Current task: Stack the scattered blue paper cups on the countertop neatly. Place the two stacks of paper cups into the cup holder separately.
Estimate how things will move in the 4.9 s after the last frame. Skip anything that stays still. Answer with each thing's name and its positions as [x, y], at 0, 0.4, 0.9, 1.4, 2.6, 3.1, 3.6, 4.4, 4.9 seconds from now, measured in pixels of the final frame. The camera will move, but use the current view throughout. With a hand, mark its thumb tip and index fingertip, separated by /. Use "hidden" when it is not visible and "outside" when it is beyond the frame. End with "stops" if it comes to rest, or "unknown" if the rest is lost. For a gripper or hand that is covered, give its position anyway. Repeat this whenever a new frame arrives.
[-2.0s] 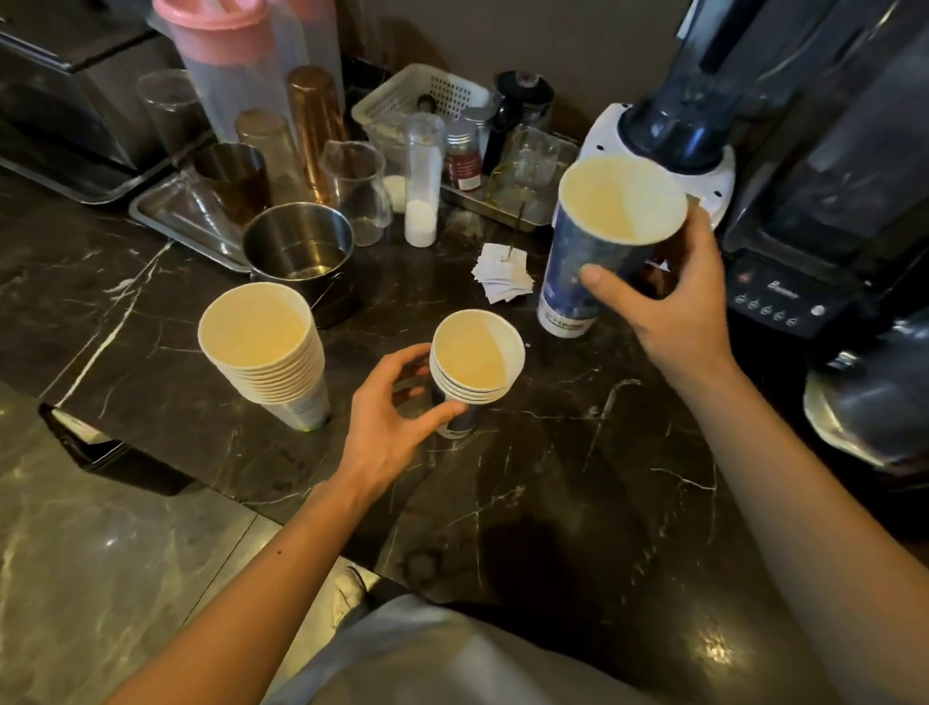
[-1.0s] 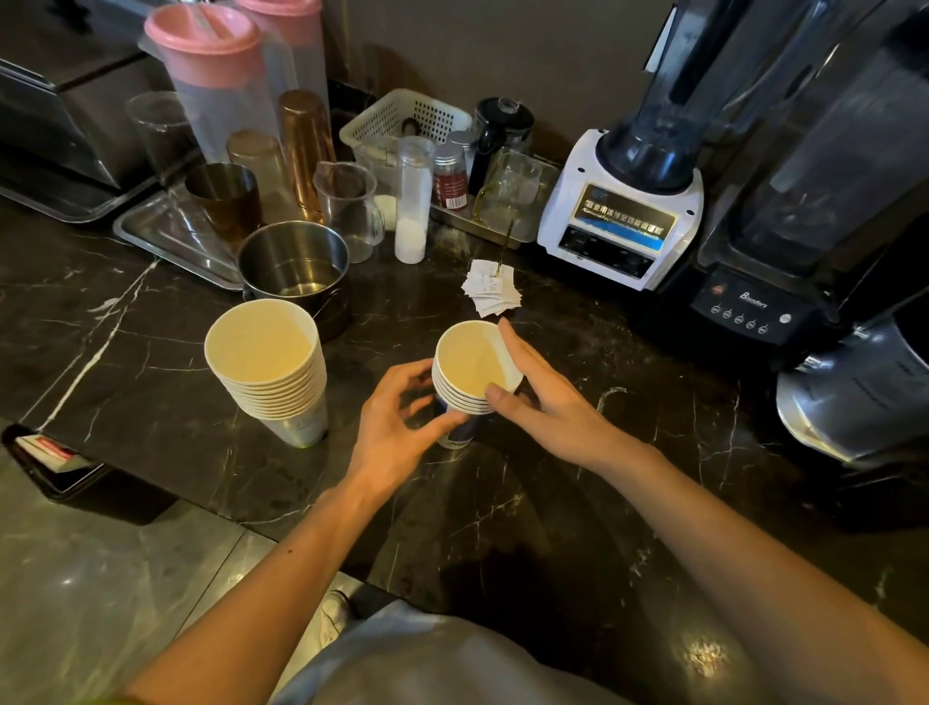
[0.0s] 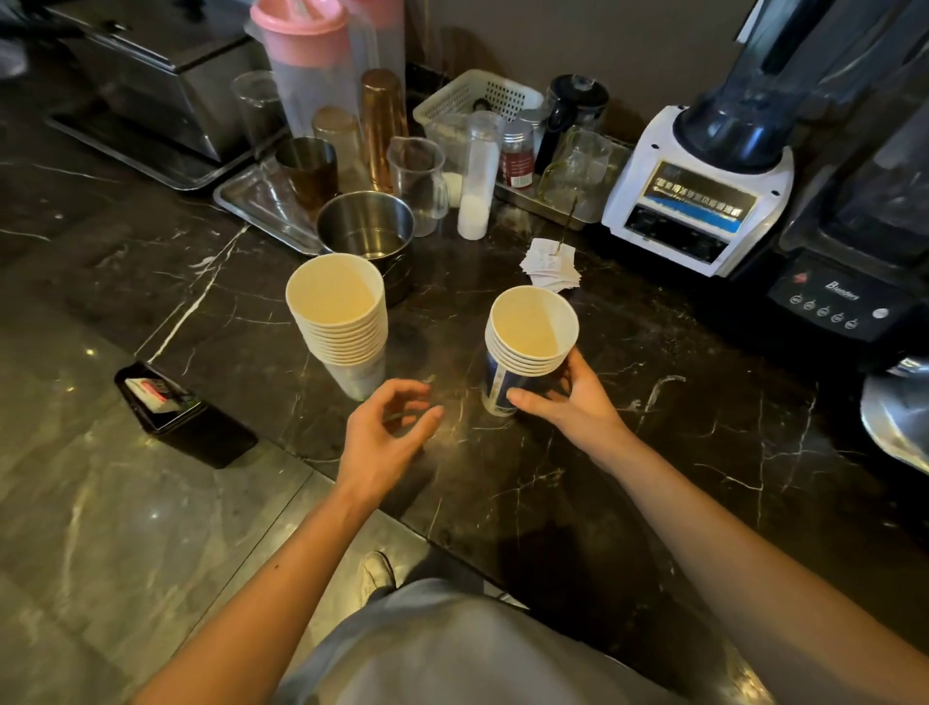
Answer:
stack of blue paper cups: [523, 353] [525, 348] [528, 358] [647, 449] hidden hidden hidden hidden hidden
stack of white paper cups: [344, 329] [349, 325] [362, 319] [495, 372] hidden hidden hidden hidden hidden
left hand: [436, 412]/[426, 394] [383, 388]/[321, 342] [381, 370]/[341, 313] [503, 453]/[484, 367] unknown
right hand: [508, 395]/[540, 338] [493, 389]/[535, 338] [487, 392]/[537, 351] [594, 485]/[681, 451] unknown

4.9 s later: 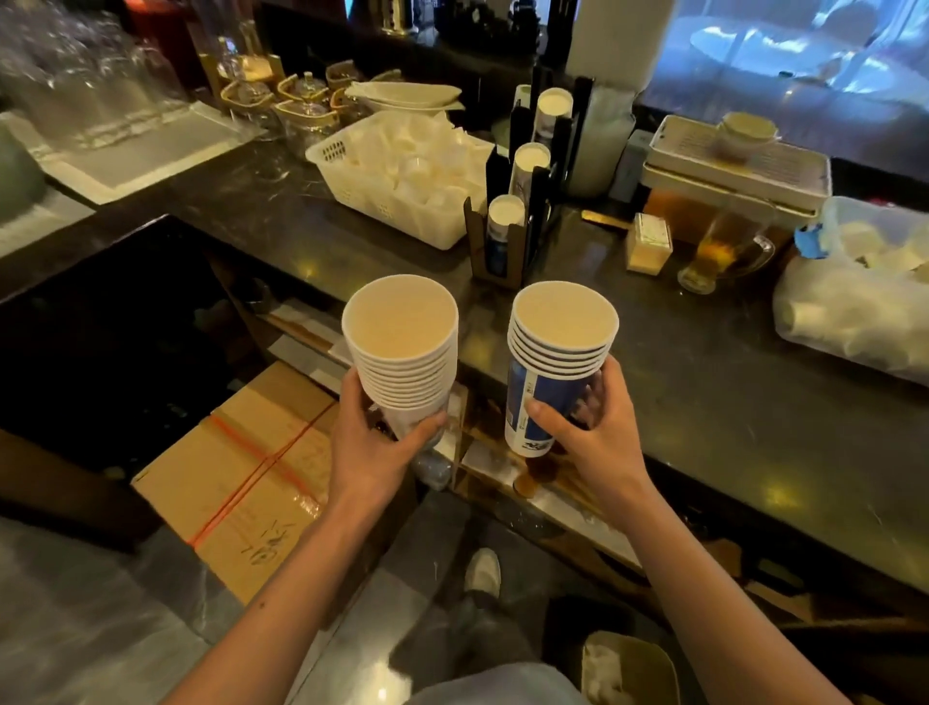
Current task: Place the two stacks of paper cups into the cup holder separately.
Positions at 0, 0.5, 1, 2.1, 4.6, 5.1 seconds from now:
stack of blue paper cups: [555, 368] [572, 235] [546, 188] [611, 190] [608, 209] [622, 203]
stack of white paper cups: [405, 359] [450, 224] [442, 183] [469, 120] hidden hidden
left hand: [448, 415]/[382, 346] [477, 248]/[433, 202] [450, 203]/[427, 160] [460, 135]/[470, 91] unknown
right hand: [531, 407]/[580, 339] [553, 253]/[594, 209] [535, 185]/[575, 161] [612, 189]/[637, 168] [609, 206]/[631, 191] [623, 208]/[655, 177]

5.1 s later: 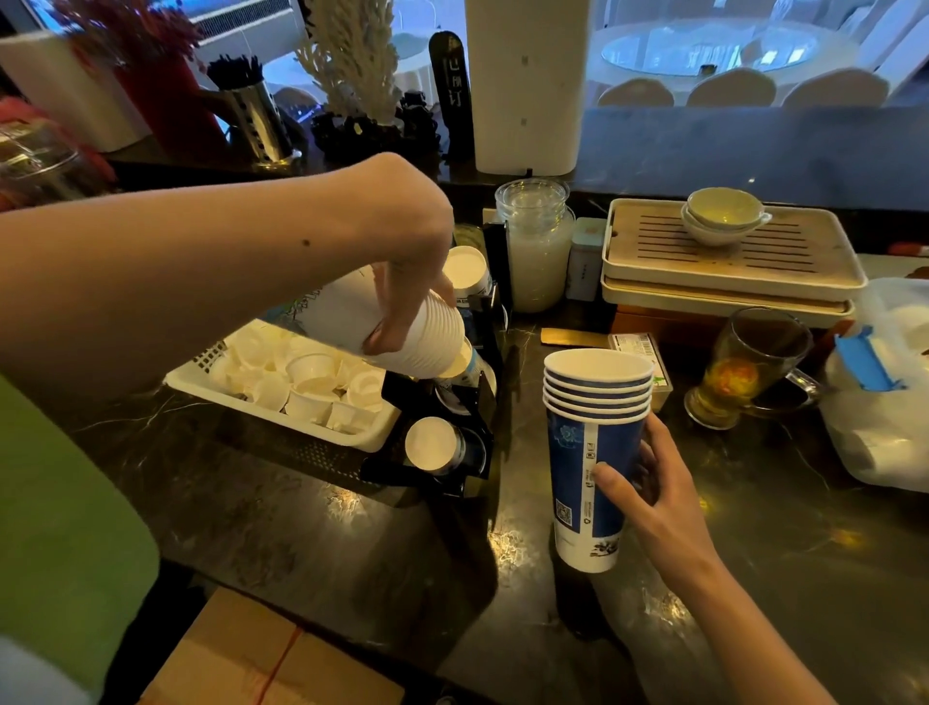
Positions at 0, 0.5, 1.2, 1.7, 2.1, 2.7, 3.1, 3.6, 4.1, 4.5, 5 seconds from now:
stack of blue paper cups: [594, 458] [600, 459] [585, 465] [573, 459] [554, 463] [496, 496] [443, 527] [402, 495] [422, 454] [412, 465] [422, 460]
stack of white paper cups: hidden [427, 343] [446, 354] stops
right hand: [598, 474]/[634, 400] [603, 476]/[638, 401] [588, 485]/[618, 406] [574, 480]/[607, 402] [555, 486]/[583, 400] [496, 495]/[521, 428] [440, 499]/[471, 435] [448, 465]/[438, 418] [461, 430]/[446, 430] [421, 449]/[434, 435] [433, 443]/[447, 431]

